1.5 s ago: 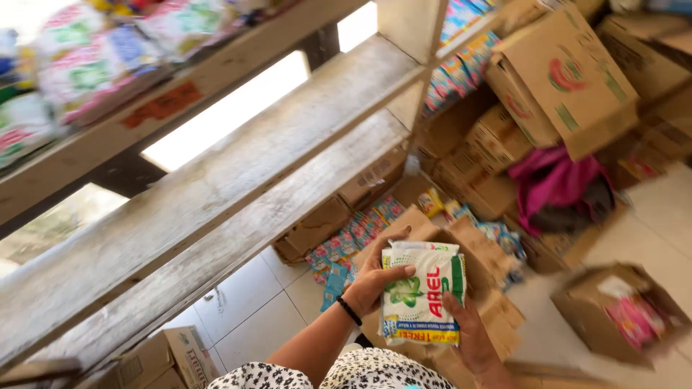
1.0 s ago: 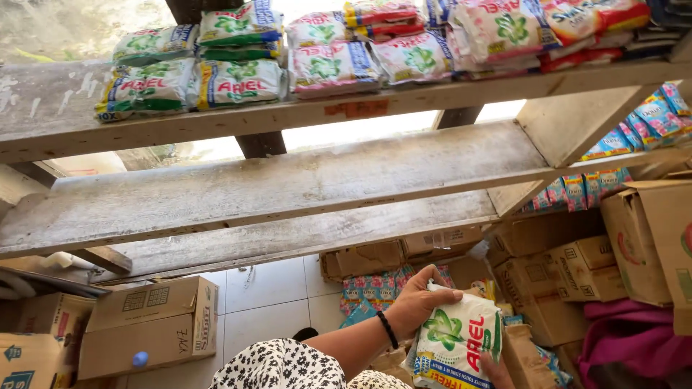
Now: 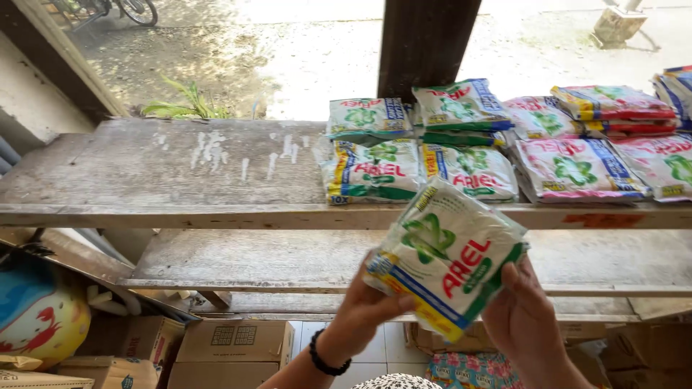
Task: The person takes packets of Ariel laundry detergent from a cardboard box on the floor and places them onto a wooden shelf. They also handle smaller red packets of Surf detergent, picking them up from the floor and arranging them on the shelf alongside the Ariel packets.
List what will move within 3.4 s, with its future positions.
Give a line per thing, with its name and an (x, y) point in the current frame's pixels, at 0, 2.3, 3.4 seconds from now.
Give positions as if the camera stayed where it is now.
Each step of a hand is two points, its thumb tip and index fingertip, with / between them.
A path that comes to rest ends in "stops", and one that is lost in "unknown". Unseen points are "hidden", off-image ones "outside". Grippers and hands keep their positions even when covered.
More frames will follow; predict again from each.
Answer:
left hand: (408, 300)/(403, 255) (484, 322)/(489, 314) outside
right hand: (511, 266)/(490, 235) (506, 355)/(514, 341) outside

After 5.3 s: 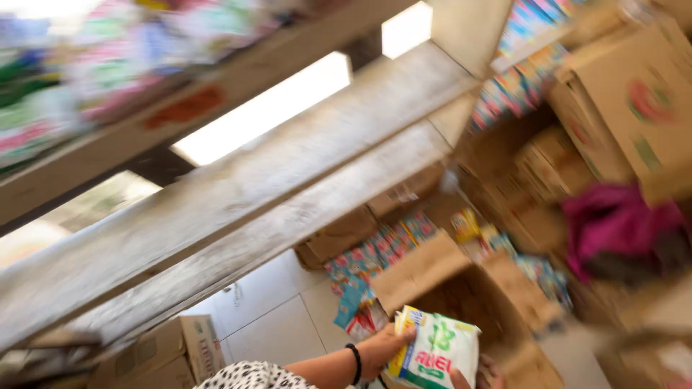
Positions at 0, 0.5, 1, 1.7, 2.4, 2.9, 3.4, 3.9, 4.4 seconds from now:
green and white Ariel packet bundle: (436, 349) (395, 304) (15, 263) outside outside hidden hidden hidden hidden
left hand: (418, 330)/(426, 338) (372, 309)/(384, 310) outside outside outside unknown

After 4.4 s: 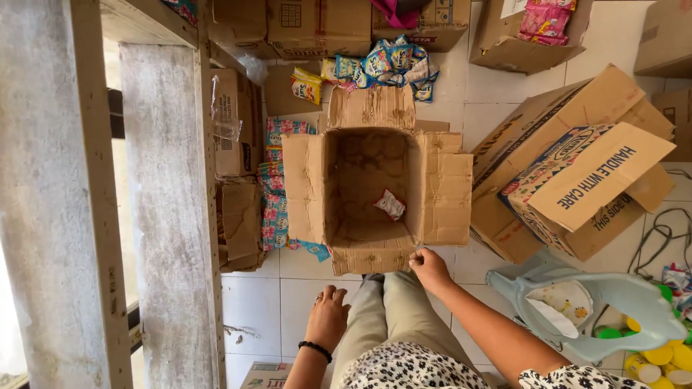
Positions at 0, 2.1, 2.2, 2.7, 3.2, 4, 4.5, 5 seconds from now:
small red Surf packet: (390, 204) (411, 267) (414, 269) (455, 326) outside outside outside outside
worn open cardboard box: (373, 186) (463, 310) (480, 324) outside outside outside outside outside
left hand: (347, 307)/(344, 292) (324, 325)/(334, 300) (345, 316)/(354, 290) (422, 370)/(430, 328) (521, 388)/(524, 353) (689, 308)/outside outside outside
right hand: (409, 260)/(412, 258) (435, 295)/(439, 273) (442, 295)/(444, 276) (476, 351)/(474, 333) outside outside outside outside

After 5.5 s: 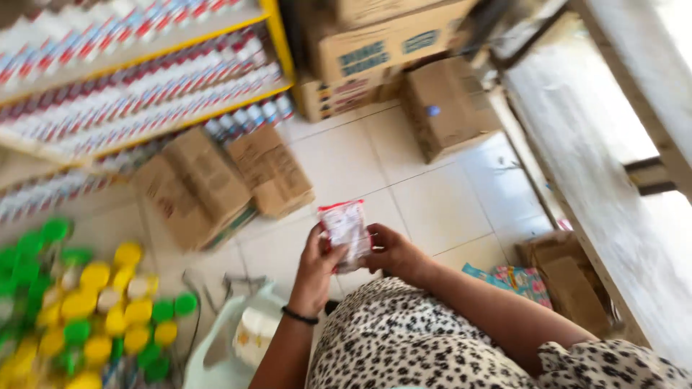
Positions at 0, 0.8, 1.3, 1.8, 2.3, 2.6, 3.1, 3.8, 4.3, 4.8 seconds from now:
small red Surf packet: (346, 234) (433, 236) (437, 242) (522, 233) (608, 242) (604, 249) (639, 209) outside outside outside
left hand: (342, 246)/(333, 224) (419, 217)/(438, 193) (443, 226)/(447, 234) (507, 244)/(525, 221) (594, 253)/(605, 236) (613, 237)/(610, 236) (639, 196)/(644, 198) outside outside outside
right hand: (362, 263)/(358, 237) (444, 240)/(460, 230) (468, 275)/(444, 264) (514, 257)/(518, 247) (591, 269)/(606, 260) (606, 266)/(610, 258) (642, 228)/(646, 226) outside outside unknown

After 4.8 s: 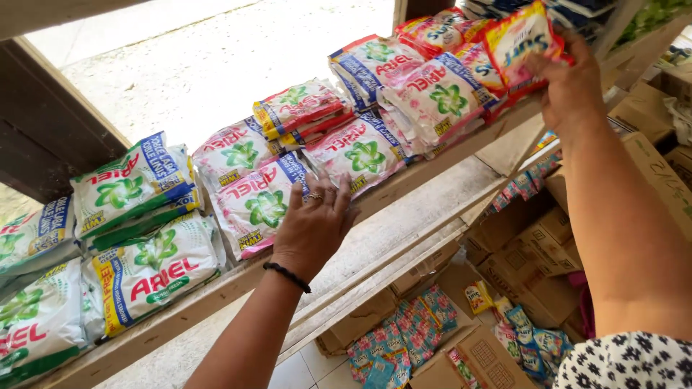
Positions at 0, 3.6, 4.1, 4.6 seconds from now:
right hand: (534, 55)/(552, 28) outside outside outside

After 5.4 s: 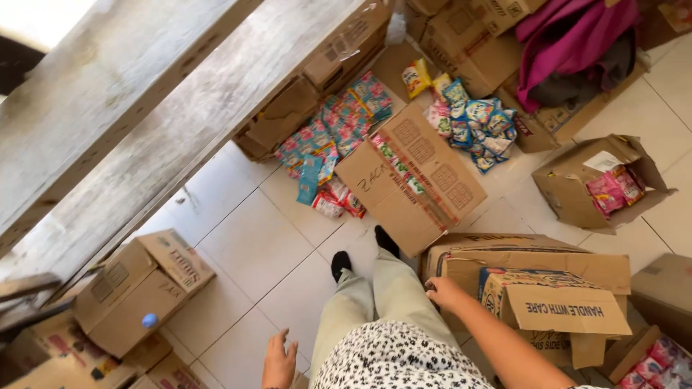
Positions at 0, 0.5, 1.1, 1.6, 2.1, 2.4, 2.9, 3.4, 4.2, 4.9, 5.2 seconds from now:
ZACK-marked cardboard box full of Ariel packets: (410, 179) (410, 179) (410, 179) (410, 179) (372, 189) (376, 187) (376, 187) (379, 188) (383, 192) (397, 193) (394, 196)
left hand: (296, 343)/(287, 329) (348, 262)/(342, 250) (346, 272)/(345, 258) (337, 273)/(334, 260) (342, 281)/(340, 268) (354, 268)/(353, 255) (381, 256)/(374, 244) (404, 309)/(409, 281) (327, 201)/(312, 198) (324, 226)/(313, 223) (322, 225)/(311, 217)
right hand: (427, 293)/(427, 284) (429, 241)/(441, 225) (383, 247)/(395, 237) (353, 279)/(359, 265) (417, 216)/(437, 214) (452, 190)/(474, 179) (431, 207)/(443, 201) (413, 236)/(417, 226) (440, 268)/(461, 266) (431, 260)/(439, 267) (436, 273)/(440, 276)

